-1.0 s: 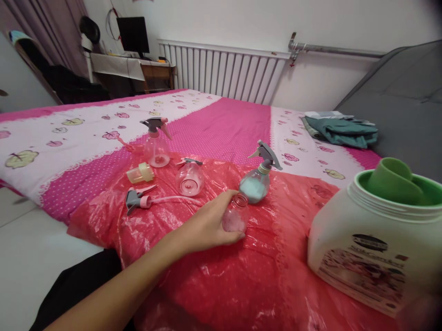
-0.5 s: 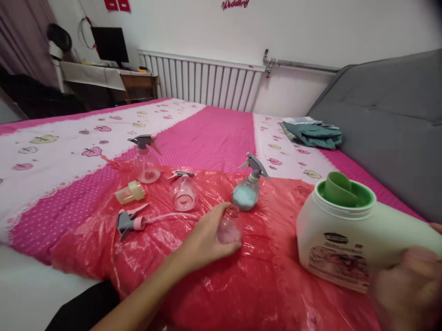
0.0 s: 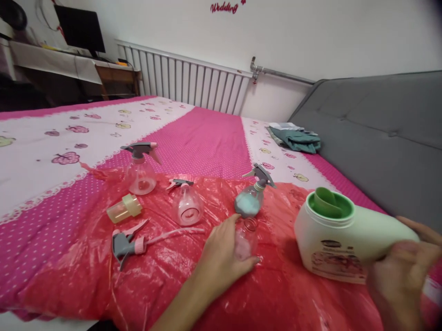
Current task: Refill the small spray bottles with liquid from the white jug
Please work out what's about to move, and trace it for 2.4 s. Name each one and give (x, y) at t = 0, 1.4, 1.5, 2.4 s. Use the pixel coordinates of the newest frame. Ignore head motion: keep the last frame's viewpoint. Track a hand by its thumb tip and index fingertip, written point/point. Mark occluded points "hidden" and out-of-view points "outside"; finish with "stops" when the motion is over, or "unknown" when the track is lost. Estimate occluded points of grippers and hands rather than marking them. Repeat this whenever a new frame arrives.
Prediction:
white jug with green spout: (345, 239) (402, 229) (407, 228) (410, 228)
small open pink spray bottle: (245, 239) (242, 236) (242, 235) (238, 233)
left hand: (253, 259)/(244, 218) (251, 256)/(241, 217) (251, 256)/(241, 217) (251, 247)/(239, 215)

